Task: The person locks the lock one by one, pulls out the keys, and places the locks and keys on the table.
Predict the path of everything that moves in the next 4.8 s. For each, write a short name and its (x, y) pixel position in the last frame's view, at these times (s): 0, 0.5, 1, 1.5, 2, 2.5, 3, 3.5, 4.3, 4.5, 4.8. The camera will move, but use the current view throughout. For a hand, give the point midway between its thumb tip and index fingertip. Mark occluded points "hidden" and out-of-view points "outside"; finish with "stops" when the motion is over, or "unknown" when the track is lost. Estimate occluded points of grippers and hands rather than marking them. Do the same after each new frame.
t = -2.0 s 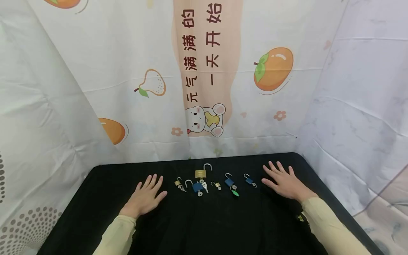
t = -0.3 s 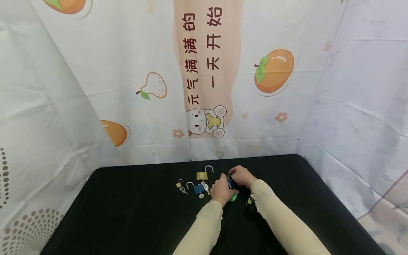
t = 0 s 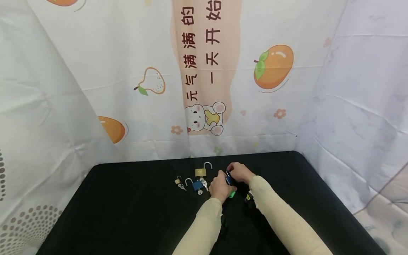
blue padlock: (228, 180) (228, 180) (229, 180) (224, 182) (215, 185) (213, 180) (213, 178) (212, 179) (218, 187) (213, 183) (215, 179)
key with green tag: (232, 194) (232, 194) (231, 194) (222, 200) (212, 203) hidden hidden hidden (213, 207) (216, 200) (213, 192)
left hand: (235, 184) (236, 186) (236, 185) (232, 187) (219, 190) (215, 185) (214, 183) (214, 185) (220, 193) (217, 190) (219, 184)
right hand: (233, 174) (232, 171) (233, 167) (228, 167) (220, 177) (227, 177) (225, 176) (223, 176) (225, 178) (227, 173) (224, 174)

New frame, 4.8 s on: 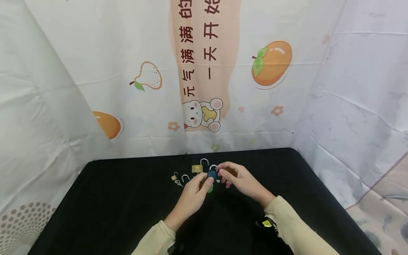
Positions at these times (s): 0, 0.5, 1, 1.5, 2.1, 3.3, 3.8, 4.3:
blue padlock: (212, 176) (215, 178) (216, 178) (219, 175) (219, 173) (226, 168) (224, 171) (219, 173)
key with green tag: (210, 189) (213, 194) (219, 196) (223, 192) (221, 193) (210, 205) (196, 209) (193, 210)
left hand: (217, 181) (220, 186) (223, 184) (224, 186) (225, 188) (213, 201) (196, 208) (190, 213)
right hand: (222, 171) (221, 174) (221, 178) (224, 173) (224, 169) (231, 165) (228, 168) (223, 170)

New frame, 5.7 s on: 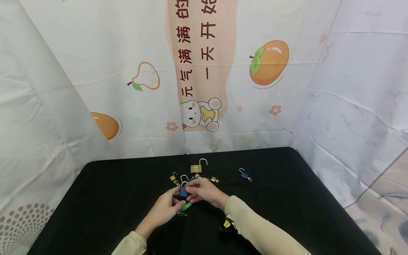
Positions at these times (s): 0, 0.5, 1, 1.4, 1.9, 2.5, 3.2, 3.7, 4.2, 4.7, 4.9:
blue padlock: (191, 180) (191, 180) (191, 180) (191, 180) (191, 180) (193, 180) (192, 180) (192, 181) (197, 179) (216, 182) (217, 183)
left hand: (187, 195) (185, 196) (184, 199) (183, 197) (184, 181) (185, 180) (186, 180) (188, 179) (192, 178) (204, 193) (206, 195)
right hand: (189, 189) (189, 191) (189, 192) (194, 187) (195, 180) (194, 183) (194, 185) (194, 187) (198, 181) (216, 182) (219, 183)

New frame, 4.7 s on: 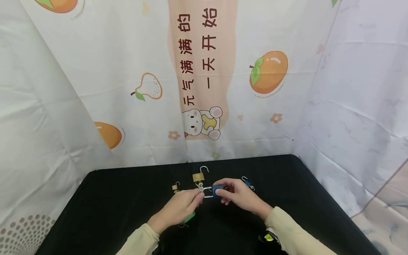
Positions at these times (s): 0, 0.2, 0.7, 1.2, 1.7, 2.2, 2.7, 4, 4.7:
blue padlock: (218, 190) (219, 191) (220, 192) (220, 193) (221, 194) (222, 199) (227, 181) (231, 170) (231, 176)
silver key: hidden hidden hidden hidden hidden (230, 209) (225, 190) (233, 195) (230, 208)
left hand: (206, 200) (208, 203) (209, 202) (212, 202) (209, 201) (217, 199) (227, 195) (236, 206) (232, 219)
right hand: (218, 190) (221, 190) (223, 191) (222, 192) (222, 195) (225, 202) (231, 180) (235, 168) (236, 175)

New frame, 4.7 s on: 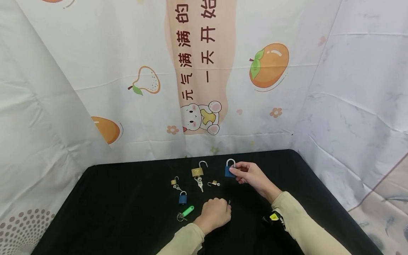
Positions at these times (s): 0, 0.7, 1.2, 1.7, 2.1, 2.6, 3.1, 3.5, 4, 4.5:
blue padlock: (230, 172) (231, 172) (230, 173) (228, 174) (229, 177) (229, 183) (229, 186) stops
left hand: (231, 214) (236, 212) (231, 177) (231, 180) (232, 182) (233, 188) (232, 191) (232, 192) (231, 194) (205, 176)
right hand: (235, 171) (235, 170) (234, 171) (236, 172) (237, 174) (238, 179) (237, 182) (237, 184) (238, 182) (228, 169)

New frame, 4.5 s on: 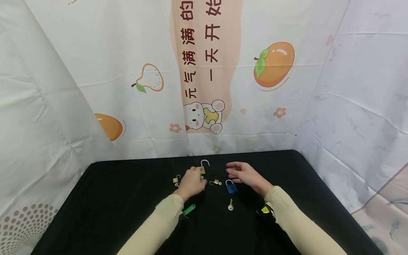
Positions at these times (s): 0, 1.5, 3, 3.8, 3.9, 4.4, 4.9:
large brass padlock with keys: (201, 170) (200, 170) (201, 177) (204, 180) stops
left hand: (207, 175) (204, 173) (209, 180) (214, 186) stops
right hand: (231, 168) (212, 161) (215, 158) (214, 159) (213, 161) (213, 166) (216, 166)

